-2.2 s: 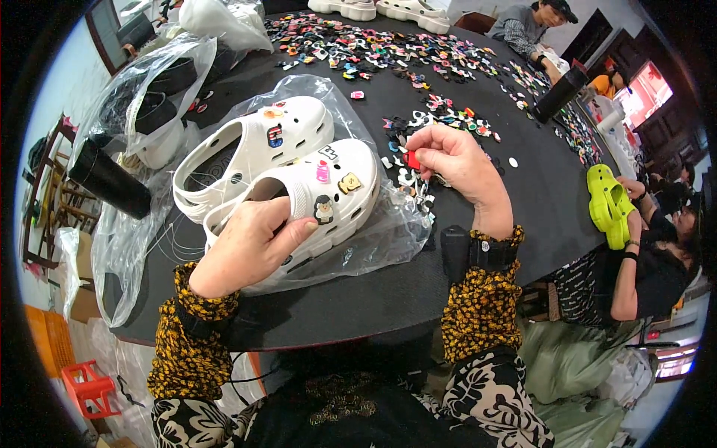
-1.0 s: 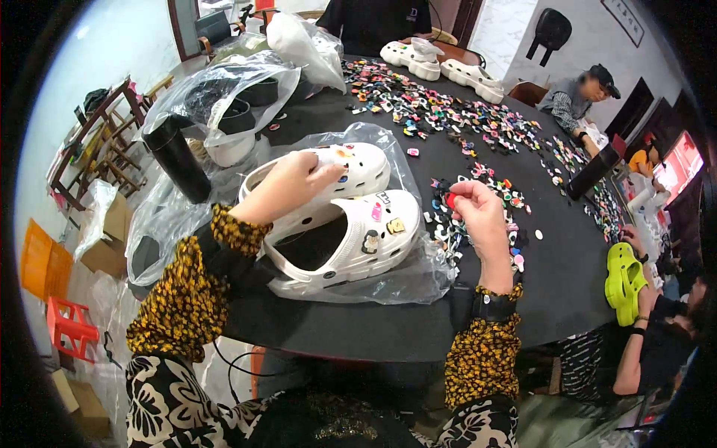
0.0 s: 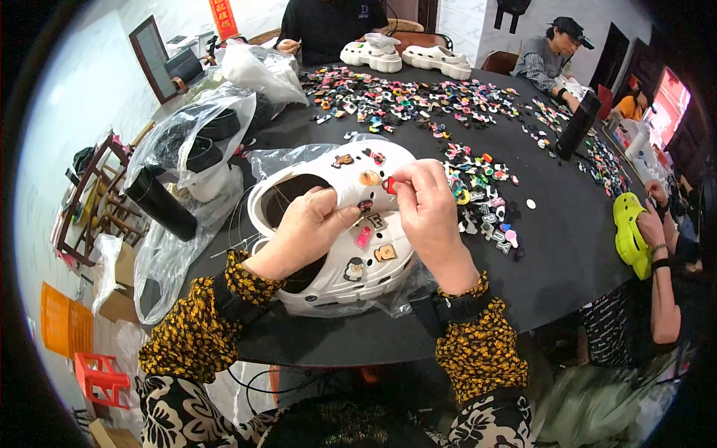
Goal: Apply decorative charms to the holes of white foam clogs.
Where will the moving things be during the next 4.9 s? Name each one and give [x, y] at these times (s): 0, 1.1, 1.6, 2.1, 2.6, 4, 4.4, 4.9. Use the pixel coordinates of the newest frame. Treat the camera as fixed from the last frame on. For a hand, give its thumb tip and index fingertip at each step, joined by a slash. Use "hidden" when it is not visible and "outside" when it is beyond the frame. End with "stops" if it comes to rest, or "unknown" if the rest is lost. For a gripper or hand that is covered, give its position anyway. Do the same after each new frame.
white foam clog with orange and blue charms: [338, 181] [336, 185] [338, 184] [335, 184] [333, 185] [332, 188] [333, 190] [330, 194]
small red shoe charm: [390, 186] [395, 178] [386, 186] [386, 183] [383, 184] [374, 186] [373, 185] [369, 179]
left hand: [355, 213]/[338, 214] [348, 205]/[330, 215] [349, 204]/[347, 206] [347, 203]/[349, 202] [349, 202]/[347, 206] [340, 202]/[344, 204] [334, 197]/[326, 208] [267, 191]/[278, 182]
right hand: [400, 186]/[398, 177] [404, 182]/[400, 176] [396, 194]/[394, 187] [394, 193]/[394, 186] [395, 196]/[390, 189] [431, 176]/[414, 161] [444, 173]/[430, 158] [444, 173]/[431, 161]

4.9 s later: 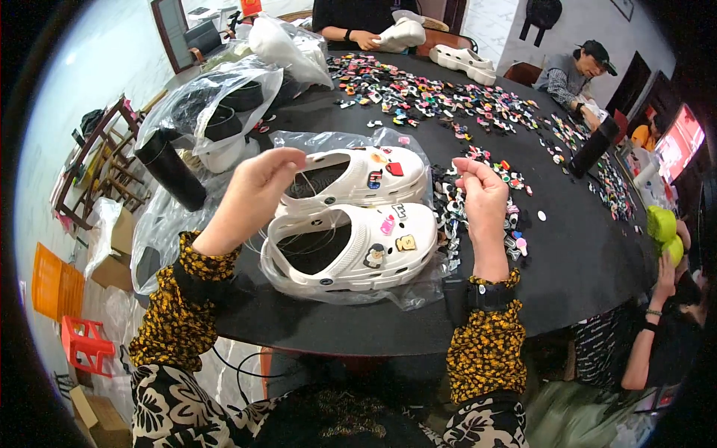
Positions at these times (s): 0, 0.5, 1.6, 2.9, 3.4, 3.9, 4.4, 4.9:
white foam clog with penguin and toast charms: [351, 249] [351, 249] [364, 256] [566, 237] [562, 240] [562, 240] [562, 240] hidden
white foam clog with orange and blue charms: [350, 179] [350, 179] [366, 172] [594, 195] [593, 212] [593, 212] hidden hidden
olive green woven sack: hidden hidden hidden [471, 405] [471, 405] [471, 405] [480, 425] [489, 421]
left hand: [290, 168]/[302, 161] [268, 184]/[273, 179] [278, 208]/[292, 202] [255, 191]/[266, 191] [257, 194]/[267, 194] [260, 188]/[267, 186] [248, 183]/[256, 181] [236, 180]/[245, 177]
right hand: [465, 174]/[455, 160] [423, 173]/[423, 150] [377, 199]/[376, 200] [596, 225]/[596, 222] [585, 237]/[586, 229] [519, 376]/[520, 374] [432, 420]/[435, 421] [456, 386]/[462, 381]

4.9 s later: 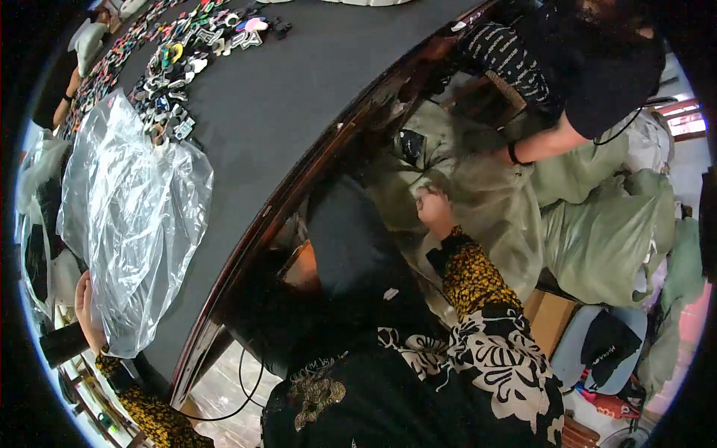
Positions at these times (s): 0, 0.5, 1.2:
olive green woven sack: [476, 213] [452, 205] [469, 218]
right hand: [419, 201]/[420, 191] [442, 164]/[444, 154] [441, 265]/[444, 260]

